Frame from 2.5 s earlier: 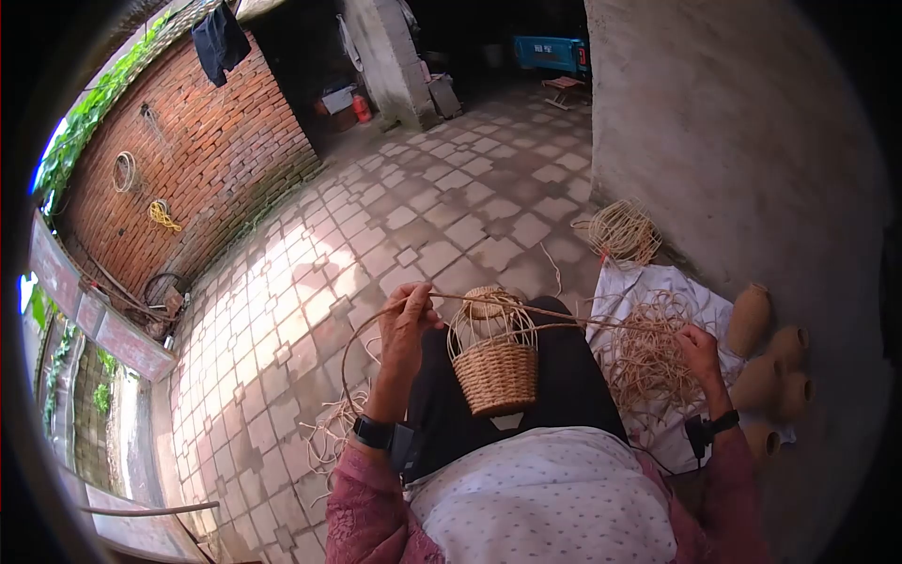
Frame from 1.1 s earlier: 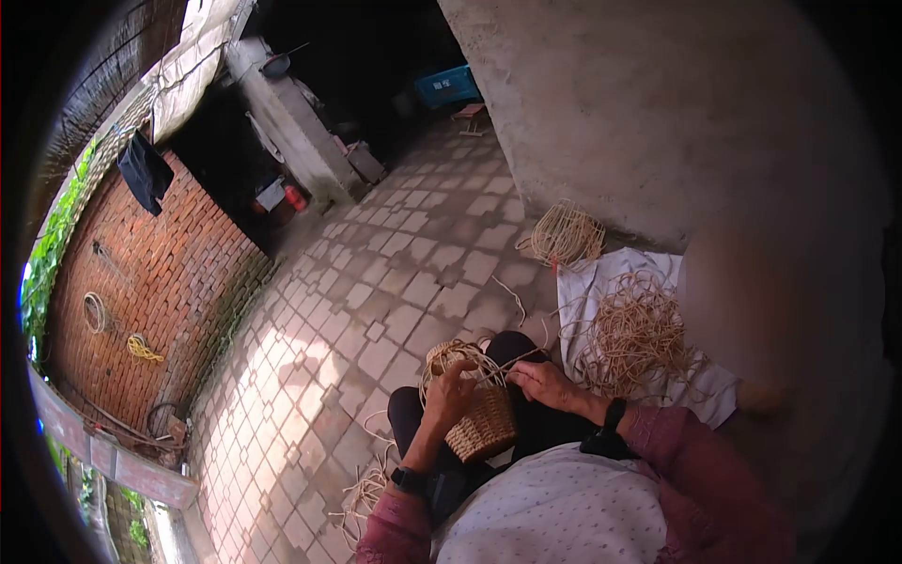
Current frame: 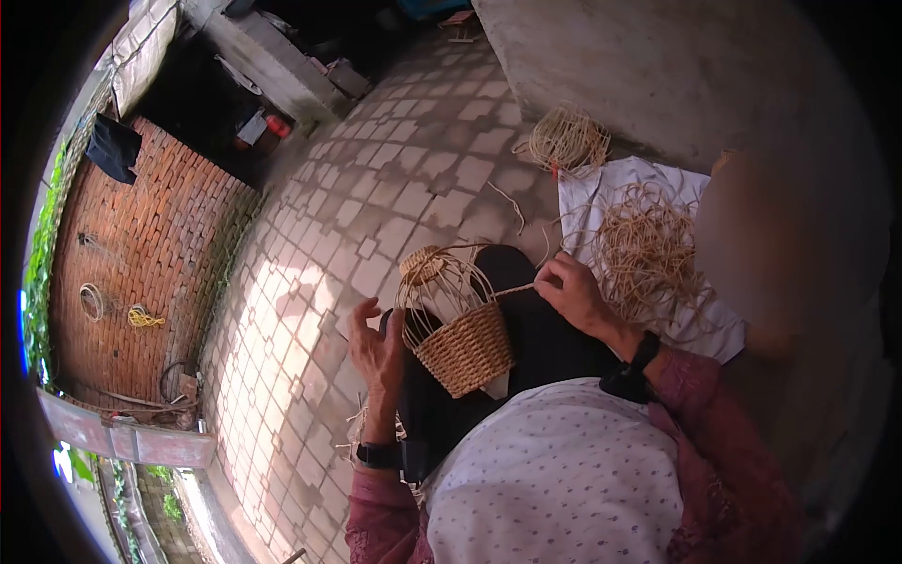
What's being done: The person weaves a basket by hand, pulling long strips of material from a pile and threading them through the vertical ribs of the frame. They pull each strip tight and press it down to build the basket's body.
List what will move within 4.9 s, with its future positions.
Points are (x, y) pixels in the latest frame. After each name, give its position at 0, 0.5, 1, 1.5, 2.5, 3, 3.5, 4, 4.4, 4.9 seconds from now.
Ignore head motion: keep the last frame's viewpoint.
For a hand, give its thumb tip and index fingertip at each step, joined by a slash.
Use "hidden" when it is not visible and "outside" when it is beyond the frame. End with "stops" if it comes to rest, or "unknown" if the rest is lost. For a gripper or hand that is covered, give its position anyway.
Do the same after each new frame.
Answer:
partly woven straw basket: (454, 327) (450, 328) (453, 337) (449, 333) (431, 341) (429, 340) (424, 348) (422, 349) (422, 348) (430, 343)
long straw weaving strip: (513, 289) (502, 289) (465, 264) (468, 283) (426, 318) (416, 325) (399, 340) (426, 318) (424, 325) (423, 334)
left hand: (396, 312)/(376, 302) (479, 292)/(490, 270) (456, 277)/(449, 246) (448, 311)/(456, 277) (413, 331)/(406, 300) (388, 345)/(379, 325) (363, 363)/(349, 350) (403, 347)/(399, 318) (409, 334)/(405, 299) (398, 351)/(402, 329)
right hand: (539, 285)/(543, 283) (518, 287)/(522, 284) (474, 290)/(465, 285) (482, 305)/(483, 299) (446, 317)/(445, 311) (436, 294)/(431, 281) (439, 284)/(435, 270) (448, 312)/(452, 308) (438, 322)/(437, 316) (435, 306)/(428, 295)

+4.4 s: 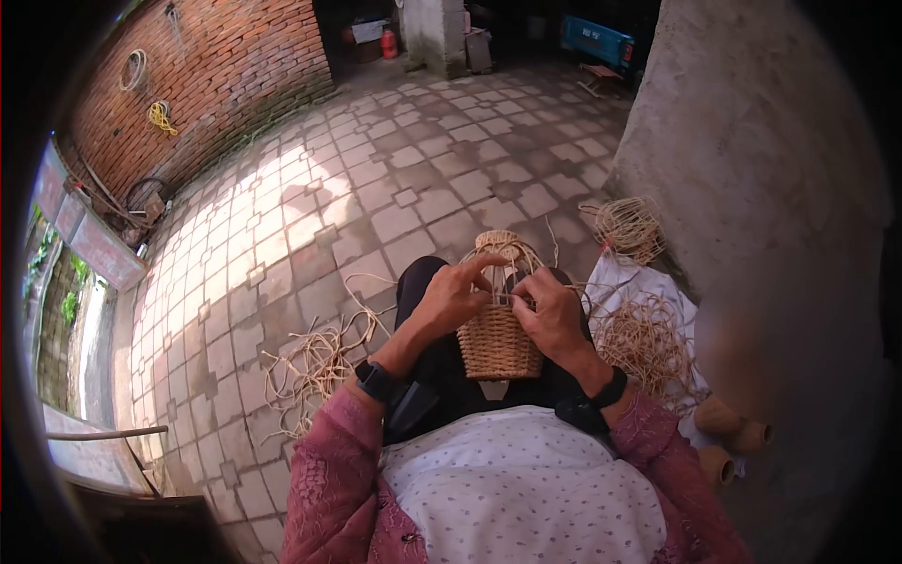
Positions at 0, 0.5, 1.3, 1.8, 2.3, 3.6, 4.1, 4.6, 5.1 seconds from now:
long straw weaving strip: (503, 295) (488, 302) (499, 292) (508, 291) (502, 287) (514, 290) (521, 286) (524, 295) (529, 301)
left hand: (482, 294)/(501, 263) (459, 302)/(472, 286) (481, 298)/(483, 288) (493, 289)/(490, 288) (485, 289)/(491, 283) (493, 292)/(498, 289) (499, 296)/(496, 290) (499, 296)/(495, 293) (498, 296)/(495, 299)
right hand: (518, 300)/(522, 295) (512, 286)/(512, 273) (504, 291)/(505, 287) (521, 296)/(526, 295) (520, 303)/(518, 298) (533, 281)/(526, 272) (543, 288)/(541, 280) (539, 291)/(544, 294) (547, 300)/(554, 305)

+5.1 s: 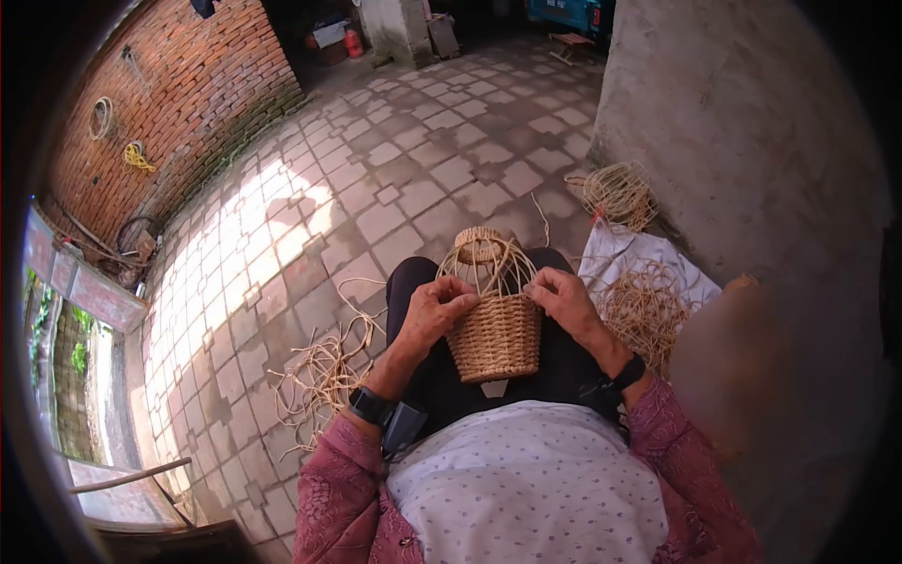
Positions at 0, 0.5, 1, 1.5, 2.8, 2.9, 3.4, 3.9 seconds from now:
long straw weaving strip: (509, 295) (507, 295) (507, 294) (489, 293) (493, 280) (498, 283) (507, 292) (504, 290)
right hand: (528, 290)/(538, 295) (528, 290)/(536, 294) (529, 283)/(534, 280) (499, 292)/(498, 285) (509, 267)/(502, 260) (519, 278)/(512, 270) (525, 293)/(531, 290) (527, 298)/(536, 291)

